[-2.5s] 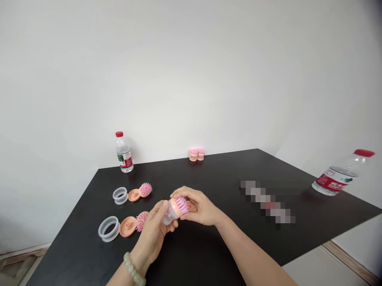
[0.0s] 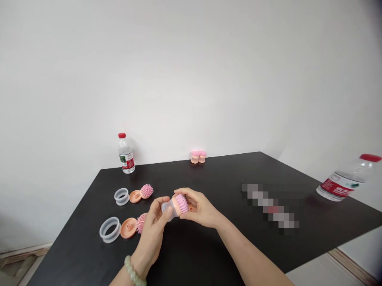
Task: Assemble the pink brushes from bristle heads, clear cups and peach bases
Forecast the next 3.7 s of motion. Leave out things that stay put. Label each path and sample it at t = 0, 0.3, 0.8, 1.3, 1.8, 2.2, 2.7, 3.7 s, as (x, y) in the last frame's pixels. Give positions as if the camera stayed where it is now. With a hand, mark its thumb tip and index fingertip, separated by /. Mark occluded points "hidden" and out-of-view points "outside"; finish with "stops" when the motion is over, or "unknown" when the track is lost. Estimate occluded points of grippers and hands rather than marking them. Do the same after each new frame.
pink bristle head: (180, 204) (181, 205) (182, 205) (183, 206) (180, 208) (172, 204) (157, 202) (162, 206)
clear plastic cup: (169, 210) (169, 210) (170, 211) (173, 217) (172, 217) (167, 215) (169, 201) (171, 204)
peach round base: (192, 209) (192, 209) (192, 209) (192, 209) (192, 209) (192, 209) (190, 209) (180, 198)
left hand: (172, 205)/(171, 201) (175, 207)/(173, 203) (177, 212)/(171, 202) (174, 218)/(180, 212) (176, 218)/(175, 203) (175, 213)/(170, 199) (166, 202)/(162, 195) (166, 204)/(167, 191)
right hand: (179, 219)/(173, 195) (179, 220)/(175, 199) (180, 219)/(177, 199) (177, 214)/(180, 208) (176, 217)/(183, 211) (181, 200)/(182, 195) (190, 219)/(184, 206) (183, 210)/(184, 196)

